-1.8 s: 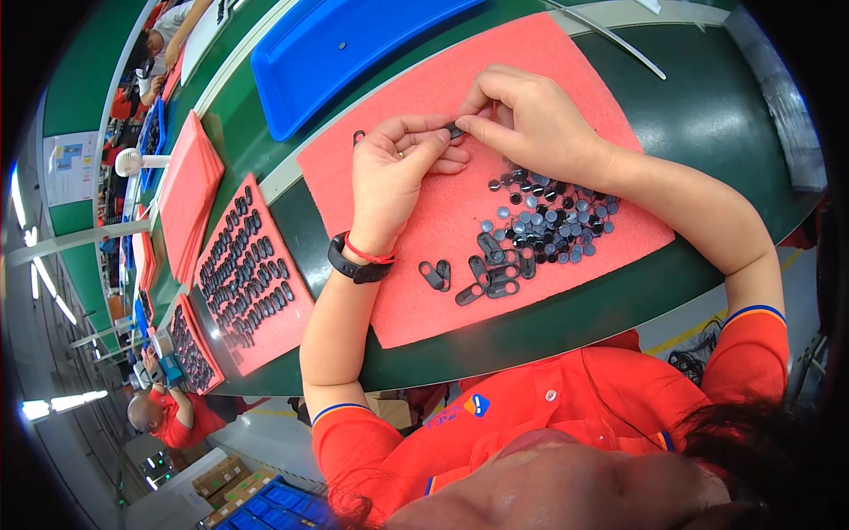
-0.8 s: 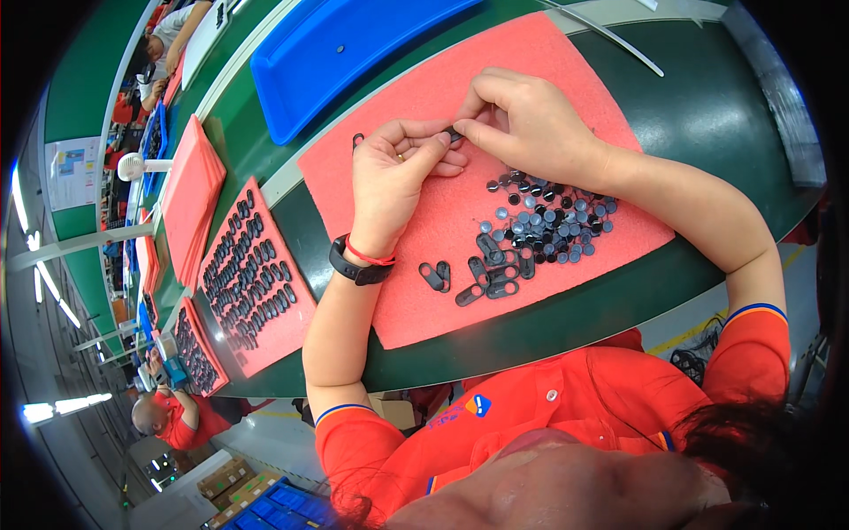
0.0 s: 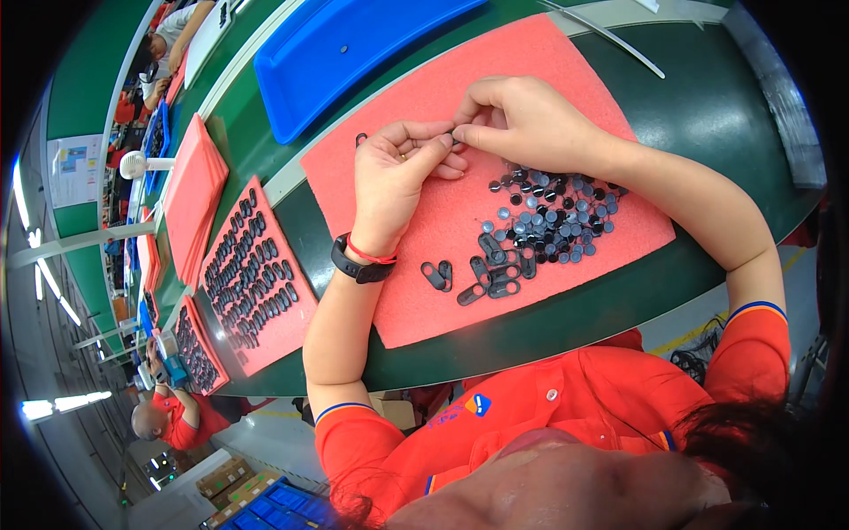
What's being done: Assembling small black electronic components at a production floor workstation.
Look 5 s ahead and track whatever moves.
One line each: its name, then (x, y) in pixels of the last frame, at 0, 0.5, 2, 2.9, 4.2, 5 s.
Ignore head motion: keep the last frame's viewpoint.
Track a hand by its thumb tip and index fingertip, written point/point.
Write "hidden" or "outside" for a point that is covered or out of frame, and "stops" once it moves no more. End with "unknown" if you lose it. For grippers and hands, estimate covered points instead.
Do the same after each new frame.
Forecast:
black oval plastic frame: (452, 136) (455, 136) (461, 140) (458, 140) (443, 147) (241, 358)
right hand: (468, 129)/(469, 118) (467, 130)/(476, 125) (475, 133)/(485, 127) (471, 129)/(477, 128) (463, 117)/(477, 118) (468, 113)/(483, 115)

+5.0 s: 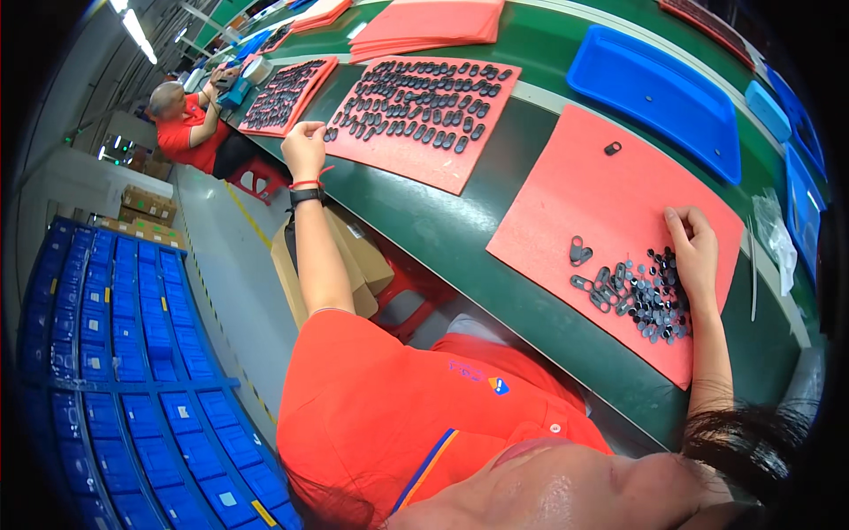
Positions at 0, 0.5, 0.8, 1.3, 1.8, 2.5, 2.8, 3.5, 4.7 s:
black oval plastic frame: (612, 148) (612, 148) (612, 148) hidden hidden (663, 206) (345, 181) (679, 188) (672, 205)
left hand: (327, 125)/(324, 124) (346, 126)/(339, 119) (442, 87)/(439, 83) (619, 149)/(610, 145) (645, 174)/(640, 168) (659, 202)/(661, 200) (387, 76)/(348, 145) (677, 181)/(681, 183) (667, 197)/(670, 192)
right hand: (672, 211)/(672, 221) (675, 214)/(676, 224) (678, 212)/(675, 225) (662, 254)/(670, 249) (658, 257)/(667, 252) (667, 255)/(666, 251) (667, 255)/(669, 248) (675, 230)/(674, 221) (675, 228)/(675, 222)

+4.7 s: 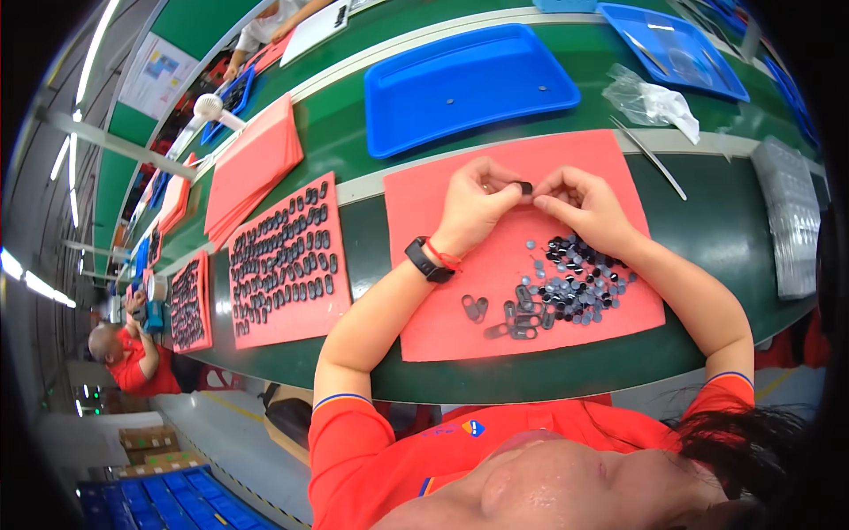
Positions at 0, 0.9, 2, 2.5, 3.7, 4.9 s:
right hand: (542, 202)/(539, 195) (543, 197)/(540, 191) (546, 186)/(549, 182) (545, 183)/(549, 178) (538, 184)/(549, 186) (538, 191)/(539, 190)

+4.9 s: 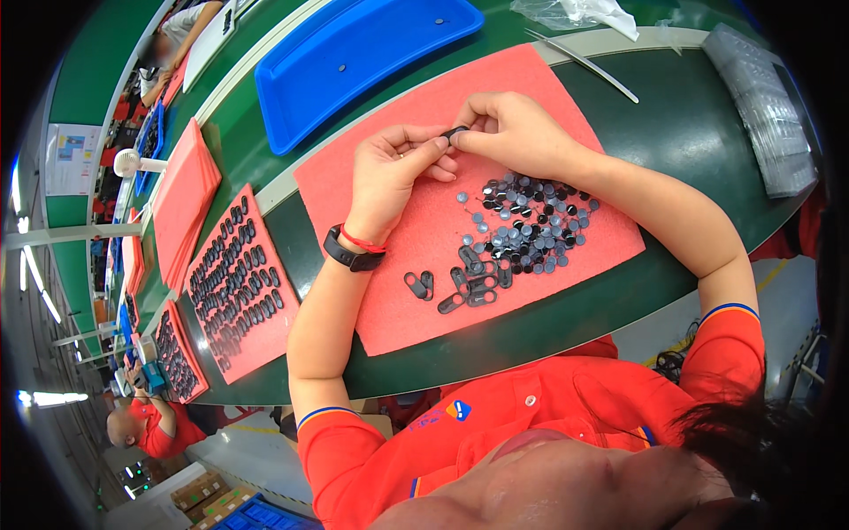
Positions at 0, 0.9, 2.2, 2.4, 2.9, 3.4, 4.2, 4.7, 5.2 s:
black oval plastic frame: (455, 134) (457, 137) (457, 135) (457, 136) (459, 134) (455, 132) (455, 129) (449, 131) (225, 311)
left hand: (440, 138)/(445, 129) (444, 142)/(450, 138) (447, 139)/(453, 135) (449, 139)/(455, 136) (449, 140)/(453, 137) (445, 133)/(452, 128) (440, 133)/(448, 130) (438, 136)/(442, 132) (222, 318)/(219, 311)
right hand: (463, 135)/(466, 132) (465, 138)/(473, 136) (468, 134)/(475, 136) (469, 136)/(477, 137) (469, 136)/(477, 137) (464, 129)/(470, 131) (461, 126)/(465, 130) (462, 117)/(467, 125) (461, 114)/(470, 124)

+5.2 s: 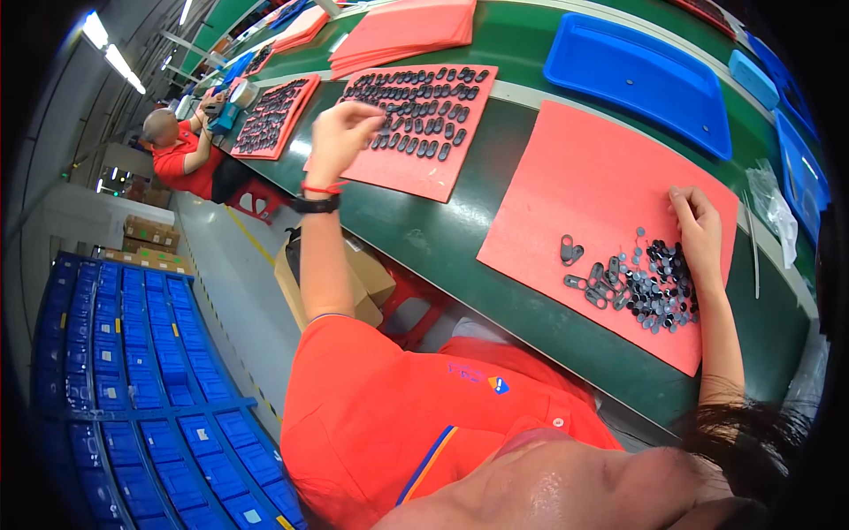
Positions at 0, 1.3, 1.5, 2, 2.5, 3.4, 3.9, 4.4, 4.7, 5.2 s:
black oval plastic frame: (576, 253) (576, 253) (572, 252) (586, 225) (659, 184) (640, 171) (654, 183) (656, 182) (655, 187) (653, 190)
small round dark disc: hidden hidden hidden (635, 216) (655, 207) stops
left hand: (379, 119)/(380, 113) (568, 237)/(578, 219) (558, 256)/(577, 235) (576, 225)/(595, 209) (652, 186)/(641, 176) (647, 180)/(657, 162) (655, 185)/(656, 176) (647, 179)/(653, 176) (648, 184)/(654, 183) (645, 185)/(652, 185)
right hand: (674, 188)/(670, 199) (639, 233)/(643, 226) (639, 232)/(644, 224) (649, 214)/(653, 215) (670, 199)/(664, 192) (662, 215)/(654, 207) (670, 204)/(664, 190) (671, 196)/(667, 189) (666, 196)/(665, 194) (663, 195)/(663, 198)

